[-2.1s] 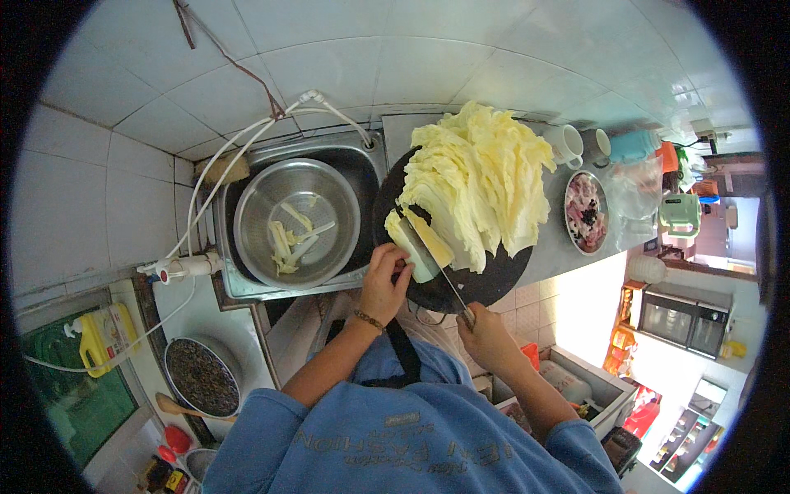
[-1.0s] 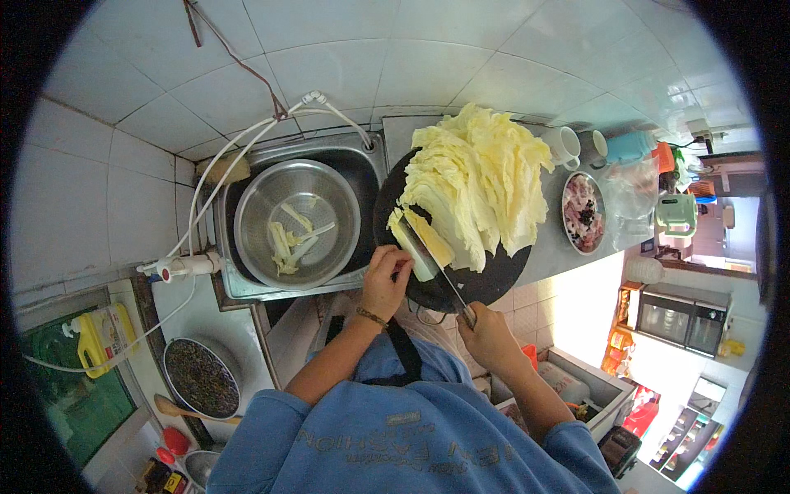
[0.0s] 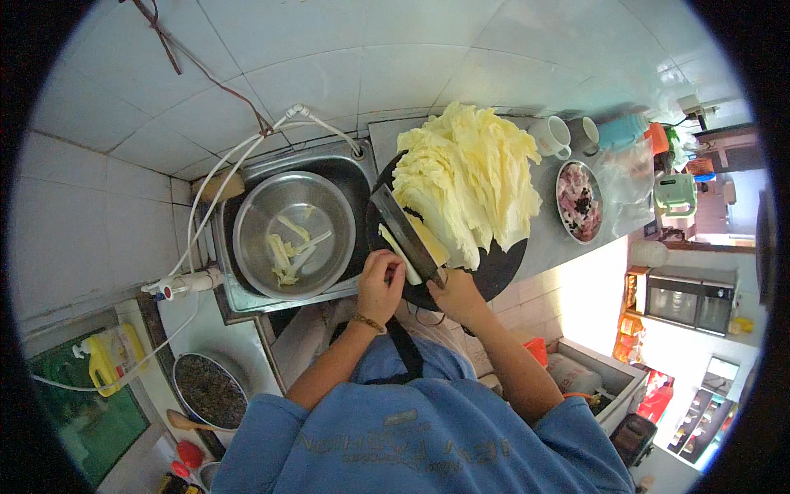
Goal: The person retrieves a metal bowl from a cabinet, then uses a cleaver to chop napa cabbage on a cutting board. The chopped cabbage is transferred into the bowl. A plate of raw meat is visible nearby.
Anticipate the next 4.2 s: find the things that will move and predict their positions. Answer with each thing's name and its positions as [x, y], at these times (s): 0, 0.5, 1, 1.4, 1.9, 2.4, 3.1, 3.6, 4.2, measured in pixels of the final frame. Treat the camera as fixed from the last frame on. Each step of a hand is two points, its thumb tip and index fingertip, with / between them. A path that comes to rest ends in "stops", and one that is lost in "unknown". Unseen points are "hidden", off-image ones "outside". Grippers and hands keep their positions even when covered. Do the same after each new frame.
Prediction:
cleaver: [406, 235] [439, 235] [392, 253] [344, 240] [307, 241] [316, 225] [315, 232] [362, 224] [445, 260]
cabbage heart wedge: [400, 254] [392, 256] [371, 265] [323, 251] [296, 255] [284, 255] [283, 255] [277, 257] hidden
small cabbage heart piece: hidden [408, 247] [408, 247] [408, 247] [408, 247] [408, 247] [408, 247] [408, 247] [395, 259]
left hand: [406, 266]/[396, 256] [394, 266]/[371, 241] [368, 263]/[368, 253] [311, 257]/[318, 247] [298, 258]/[299, 243] [282, 252]/[282, 238] [282, 251]/[289, 242] [269, 254]/[273, 247] [394, 258]/[381, 247]
right hand: [428, 283]/[437, 283] [453, 298]/[463, 304] [419, 311]/[428, 312] [376, 297]/[387, 299] [342, 288]/[354, 285] [344, 281]/[356, 282] [342, 285]/[354, 285] [382, 291]/[392, 293] [453, 320]/[460, 323]

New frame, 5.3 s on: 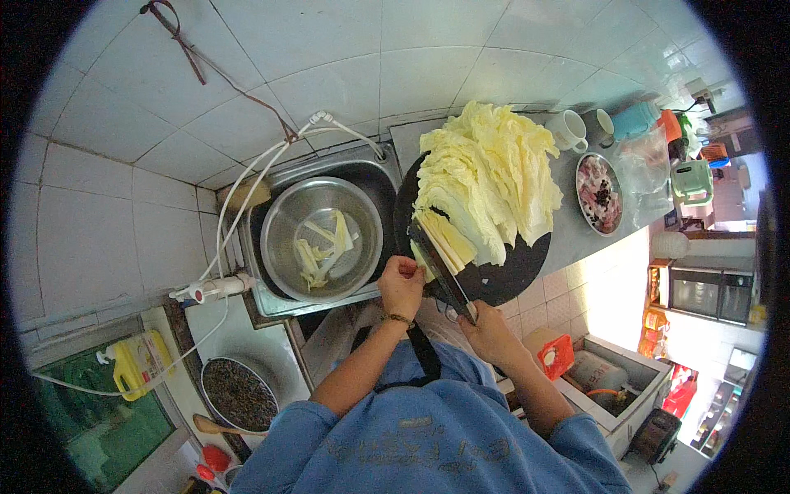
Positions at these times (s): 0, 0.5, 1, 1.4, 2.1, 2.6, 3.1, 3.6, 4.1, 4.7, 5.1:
cleaver: [438, 266] [421, 247] [474, 239] [477, 248] [483, 247] [464, 249] [443, 261] [445, 258] [446, 258] [457, 264] [455, 256]
small cabbage heart piece: [422, 259] [421, 259] [425, 251] [409, 261] [314, 235] hidden hidden hidden hidden hidden hidden
bunch of thin cabbage strips: [442, 243] [442, 243] [442, 243] [442, 243] [442, 243] [439, 243] [425, 251] [416, 244] [409, 246] [411, 246] [349, 231]
left hand: [420, 266]/[412, 265] [418, 265]/[408, 261] [429, 254]/[402, 233] [415, 257]/[388, 245] [424, 240]/[403, 247] [436, 251]/[419, 244] [414, 259]/[410, 249] [393, 248]/[395, 248] [385, 243]/[387, 250] [395, 252]/[392, 250] [347, 242]/[347, 242]
right hand: [460, 317]/[468, 314] [447, 304]/[455, 298] [482, 300]/[488, 302] [482, 309]/[487, 308] [488, 308]/[492, 307] [483, 307]/[490, 307] [468, 314]/[473, 309] [464, 310]/[468, 307] [463, 308]/[470, 308] [475, 315]/[483, 316] [473, 314]/[481, 312]

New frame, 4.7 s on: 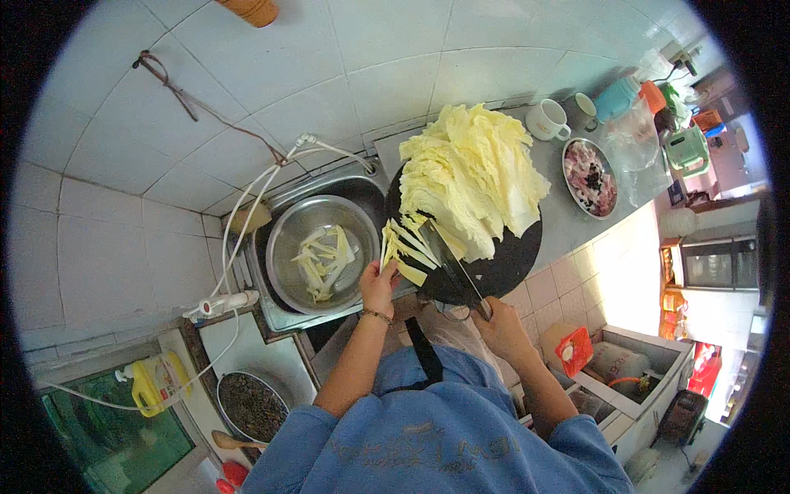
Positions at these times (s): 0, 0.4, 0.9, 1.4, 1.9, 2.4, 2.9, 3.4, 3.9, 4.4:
cleaver: [451, 263] [447, 256] [489, 239] [492, 243] [425, 235] [429, 239] [457, 237] [497, 230] [555, 240] [512, 248]
bunch of thin cabbage strips: [402, 251] [346, 243] [324, 254] hidden hidden hidden hidden hidden hidden hidden
bunch of cabbage stem strips: [443, 239] [443, 239] [442, 244] [440, 255] [337, 245] [307, 257] [313, 257] [327, 252] stops
stack of napa cabbage leaves: [447, 204] [447, 204] [447, 204] [447, 204] [447, 204] [447, 204] [447, 204] [447, 204] [454, 207] [426, 235]
left hand: [392, 259]/[390, 258] [347, 255]/[348, 255] [428, 258]/[436, 231] [427, 258]/[436, 239] [338, 243]/[334, 235] [306, 260]/[305, 253] [295, 251]/[301, 250] [314, 244]/[297, 236] [463, 236]/[481, 221] [419, 268]/[435, 253]
right hand: [473, 311]/[482, 312] [470, 310]/[479, 309] [497, 301]/[503, 300] [501, 302]/[506, 298] [446, 295]/[451, 294] [444, 300]/[448, 298] [463, 299]/[469, 304] [491, 296]/[496, 302] [533, 299]/[534, 313] [514, 308]/[518, 305]

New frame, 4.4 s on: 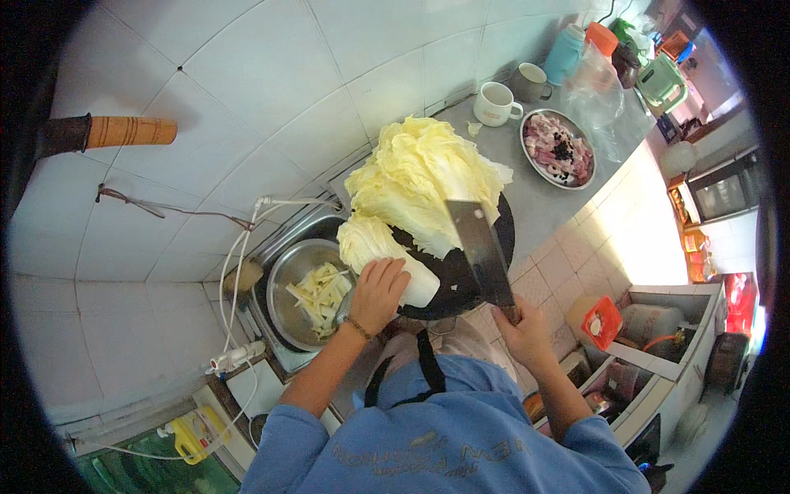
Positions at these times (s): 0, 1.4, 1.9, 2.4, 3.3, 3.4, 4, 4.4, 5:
cleaver: [480, 251] [450, 265] [448, 258] [453, 253] [417, 277] [416, 276] [451, 251] [457, 252] [465, 271]
stack of napa cabbage leaves: [388, 262] [395, 259] [398, 261] [401, 270] [403, 275] [404, 273] [404, 258] stops
left hand: [394, 292]/[405, 275] [374, 246]/[359, 239] [376, 251]/[369, 246] [376, 258]/[382, 252] [385, 275]/[373, 270] [386, 273]/[374, 268] [380, 247]/[356, 242] [441, 305]/[437, 291] [364, 277]/[336, 264]
right hand: [495, 311]/[501, 306] [480, 316]/[485, 307] [476, 311]/[483, 306] [478, 306]/[485, 302] [435, 332]/[442, 323] [429, 330]/[438, 318] [469, 314]/[476, 304] [476, 316]/[480, 304] [487, 306]/[489, 285]

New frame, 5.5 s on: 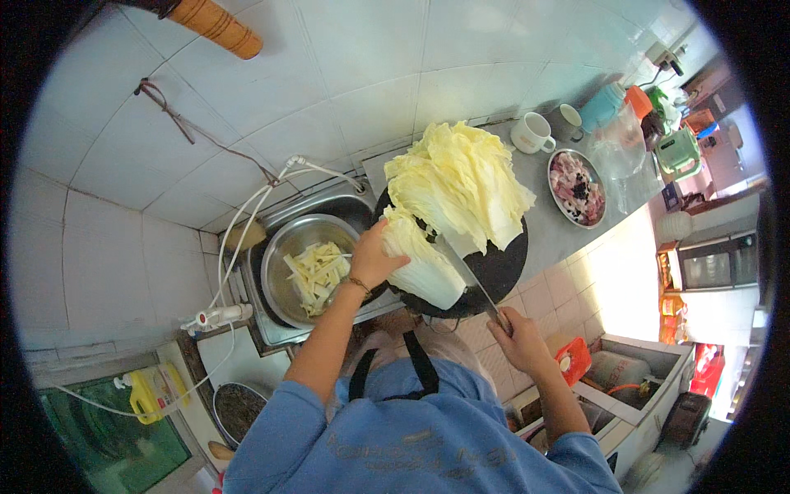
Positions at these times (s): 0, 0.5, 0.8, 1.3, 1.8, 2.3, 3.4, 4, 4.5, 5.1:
cleaver: [460, 268] [423, 239] [417, 236] [423, 222] [399, 239] [442, 262] [442, 298] stops
long cabbage leaf strips: hidden hidden hidden hidden [415, 226] [415, 226] [434, 252] [429, 246] [439, 256] [344, 236]
left hand: [404, 257]/[381, 217] [418, 270]/[402, 245] [419, 273]/[404, 247] [417, 274]/[398, 246] [418, 276]/[397, 254] [417, 276]/[395, 252] [419, 231]/[390, 200] [417, 232]/[403, 212] [420, 248]/[423, 228] [334, 242]/[327, 224]
right hand: [490, 325]/[495, 312] [447, 264]/[457, 255] [452, 267]/[465, 261] [452, 258]/[464, 259] [435, 268]/[449, 264] [475, 289]/[490, 288] [488, 334]/[498, 331] [481, 335]/[489, 329] stops

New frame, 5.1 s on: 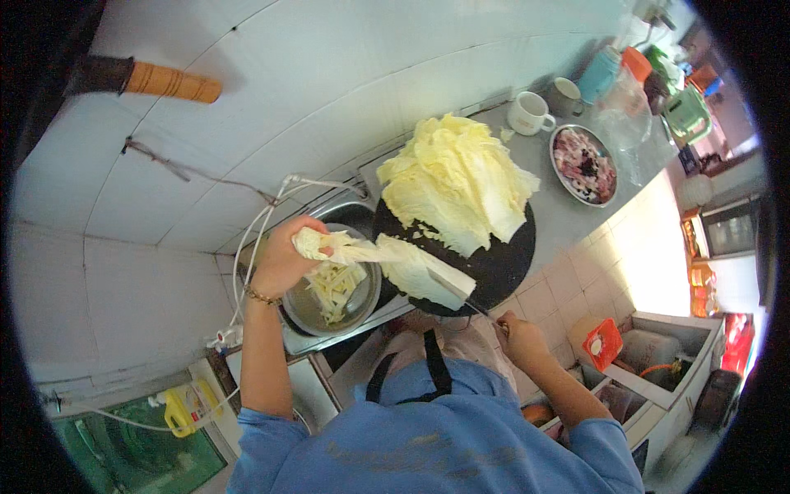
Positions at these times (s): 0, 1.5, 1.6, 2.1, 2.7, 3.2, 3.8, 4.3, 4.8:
cleaver: [454, 289] [427, 241] [424, 240] [422, 234] [457, 274] [468, 253] [411, 250] [396, 235] [445, 264]
stack of napa cabbage leaves: [423, 273] [440, 272] [439, 270] [440, 271] [443, 273] [444, 268] [433, 268] [428, 267] [444, 271]
long cabbage leaf strips: [342, 247] [332, 275] stops
left hand: [332, 255]/[324, 238] [429, 279]/[428, 258] [429, 279]/[427, 259] [432, 280]/[425, 259] [448, 292]/[425, 260] [449, 283]/[425, 256] [440, 285]/[422, 263] stops
right hand: [497, 330]/[503, 323] [461, 271]/[479, 267] [460, 270]/[478, 267] [456, 264]/[474, 262] [491, 302]/[509, 301] [501, 285]/[519, 285] [453, 276]/[468, 268] [433, 261]/[450, 260] [502, 301]/[519, 295]

